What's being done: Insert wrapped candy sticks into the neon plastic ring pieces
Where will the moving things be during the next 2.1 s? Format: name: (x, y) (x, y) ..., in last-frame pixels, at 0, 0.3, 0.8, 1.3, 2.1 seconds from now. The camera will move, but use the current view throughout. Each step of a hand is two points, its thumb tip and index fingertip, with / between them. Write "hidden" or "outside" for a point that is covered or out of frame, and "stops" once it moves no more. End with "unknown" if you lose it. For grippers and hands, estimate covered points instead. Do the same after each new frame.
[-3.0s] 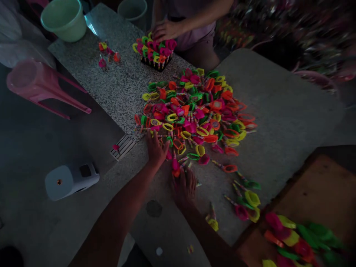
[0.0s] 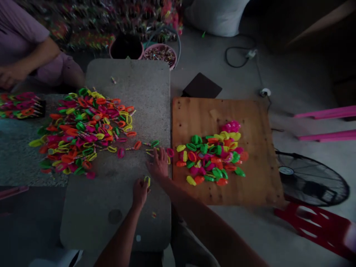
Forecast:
yellow ring with candy stick: (156, 154) (139, 152) (130, 156) (120, 159) (120, 159)
yellow plastic ring: (168, 159) (168, 159) (168, 159) (174, 156) (184, 150)
left hand: (150, 178)/(145, 185) (148, 183)/(144, 182) (147, 174)/(144, 174) unknown
right hand: (149, 159)/(155, 147) (134, 164)/(136, 151) (125, 149)/(133, 138) (163, 158)/(168, 147) (233, 178)/(246, 175)

